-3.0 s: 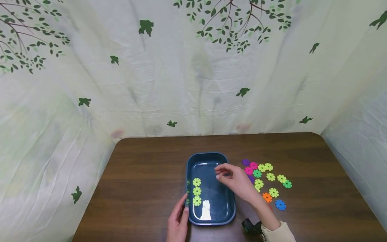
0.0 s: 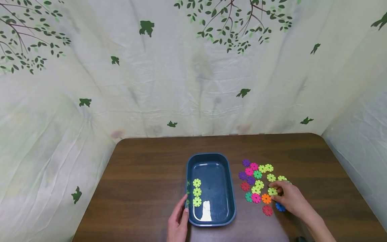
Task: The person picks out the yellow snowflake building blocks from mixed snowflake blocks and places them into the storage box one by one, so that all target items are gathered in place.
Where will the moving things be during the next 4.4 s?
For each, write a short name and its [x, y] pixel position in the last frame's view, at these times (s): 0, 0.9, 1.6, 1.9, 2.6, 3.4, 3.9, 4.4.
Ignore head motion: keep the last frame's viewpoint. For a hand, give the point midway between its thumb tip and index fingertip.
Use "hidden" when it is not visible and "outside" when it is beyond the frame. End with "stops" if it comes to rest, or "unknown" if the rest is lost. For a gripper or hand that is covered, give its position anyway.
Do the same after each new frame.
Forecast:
yellow snowflake block: [273, 192] [270, 189] [256, 179] [248, 176] [227, 171] [206, 166] [199, 168] [197, 172]
right hand: [263, 192] [264, 187] [251, 179] [244, 175] [223, 169] [201, 164] [194, 165] [193, 169]

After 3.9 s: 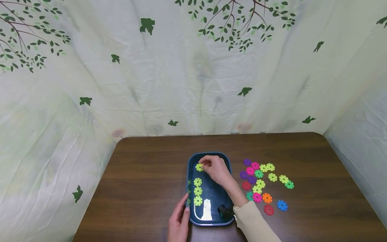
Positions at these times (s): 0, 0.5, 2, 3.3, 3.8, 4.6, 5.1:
right hand: [194, 164] [194, 168] [193, 170] [208, 173] [225, 179] [252, 185] [255, 184]

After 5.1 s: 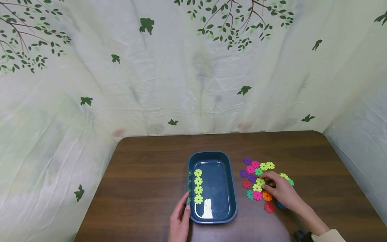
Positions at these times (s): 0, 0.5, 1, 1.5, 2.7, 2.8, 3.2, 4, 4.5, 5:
yellow snowflake block: [261, 182] [261, 182] [262, 182] [263, 183] [253, 180] [251, 179] [241, 174] [220, 166] [207, 161] [201, 162]
right hand: [255, 182] [254, 182] [253, 182] [255, 183] [249, 179] [247, 178] [237, 174] [216, 165] [203, 159] [196, 160]

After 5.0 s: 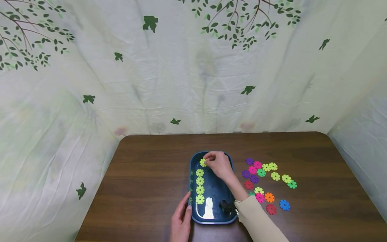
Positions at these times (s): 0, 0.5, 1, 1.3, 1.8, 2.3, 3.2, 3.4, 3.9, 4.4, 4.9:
right hand: [199, 160] [200, 161] [199, 162] [198, 162] [198, 161] [197, 160] [209, 164] [214, 167] [231, 176] [247, 189] [254, 190]

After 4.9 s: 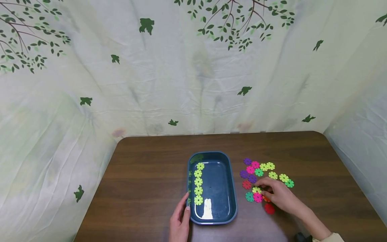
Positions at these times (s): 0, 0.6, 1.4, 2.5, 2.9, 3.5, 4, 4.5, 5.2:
yellow snowflake block: [256, 190] [258, 190] [260, 187] [245, 181] [233, 178] [217, 183] [209, 192] [207, 197] [207, 199]
right hand: [252, 189] [251, 191] [254, 187] [241, 180] [228, 177] [212, 182] [203, 190] [201, 194] [201, 195]

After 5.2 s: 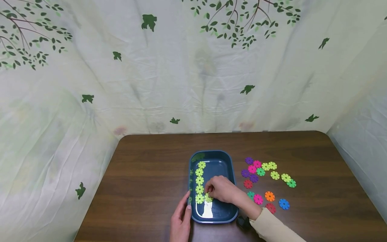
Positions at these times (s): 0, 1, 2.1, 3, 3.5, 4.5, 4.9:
right hand: [202, 194] [200, 190] [209, 167] [249, 175] [271, 175] [279, 174] [279, 173]

